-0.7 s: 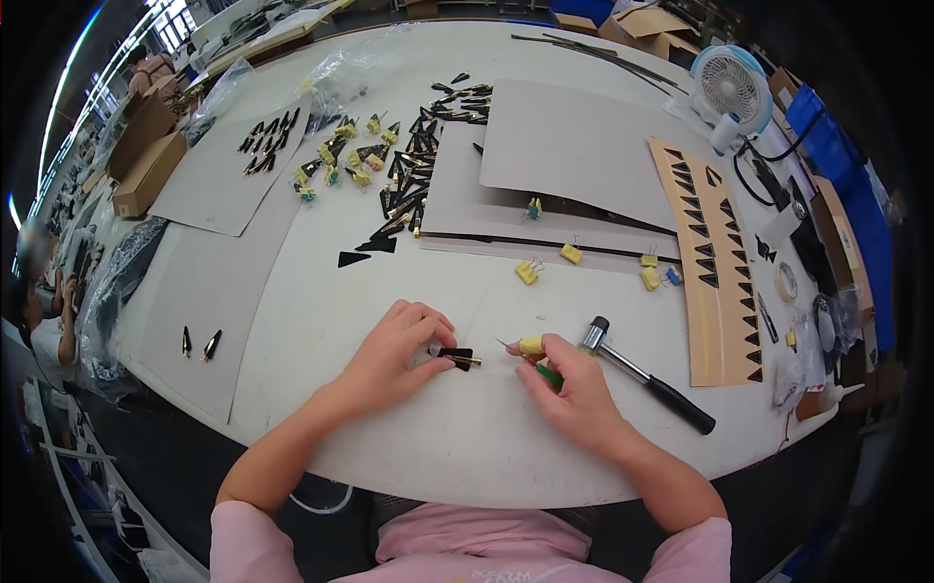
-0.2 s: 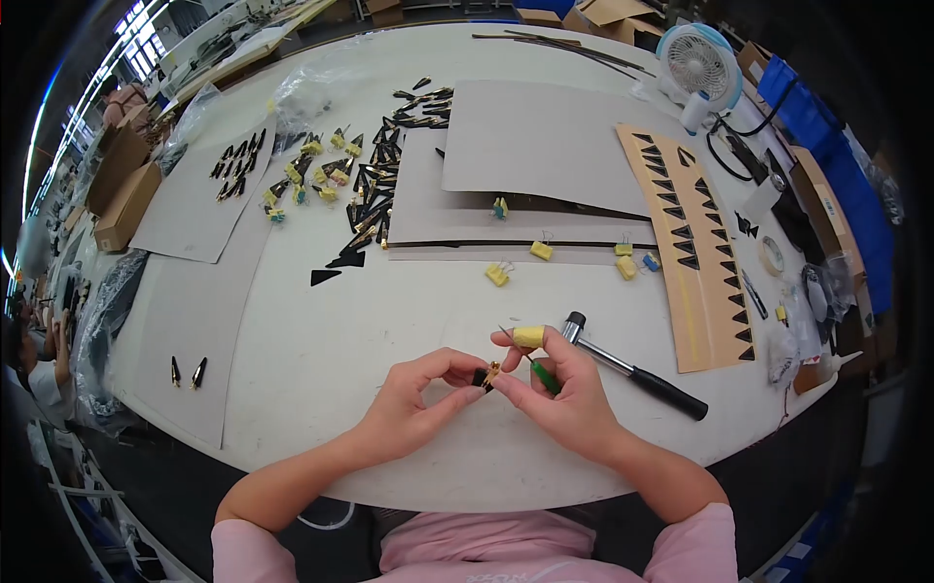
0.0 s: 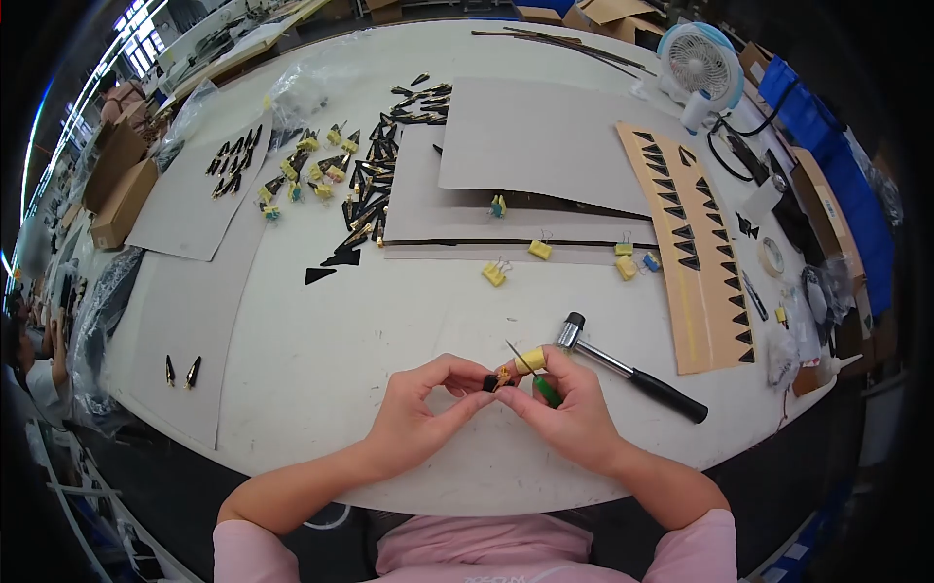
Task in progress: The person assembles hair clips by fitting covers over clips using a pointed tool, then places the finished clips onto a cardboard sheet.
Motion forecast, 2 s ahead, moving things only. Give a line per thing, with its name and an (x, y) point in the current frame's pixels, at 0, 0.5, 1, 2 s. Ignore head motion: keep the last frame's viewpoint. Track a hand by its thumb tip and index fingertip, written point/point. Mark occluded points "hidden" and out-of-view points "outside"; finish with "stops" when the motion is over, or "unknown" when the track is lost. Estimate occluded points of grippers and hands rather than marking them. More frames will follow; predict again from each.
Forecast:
green-handled awl: (540, 383) (524, 383) stops
left hand: (486, 400)/(491, 377) (473, 384)/(482, 379) stops

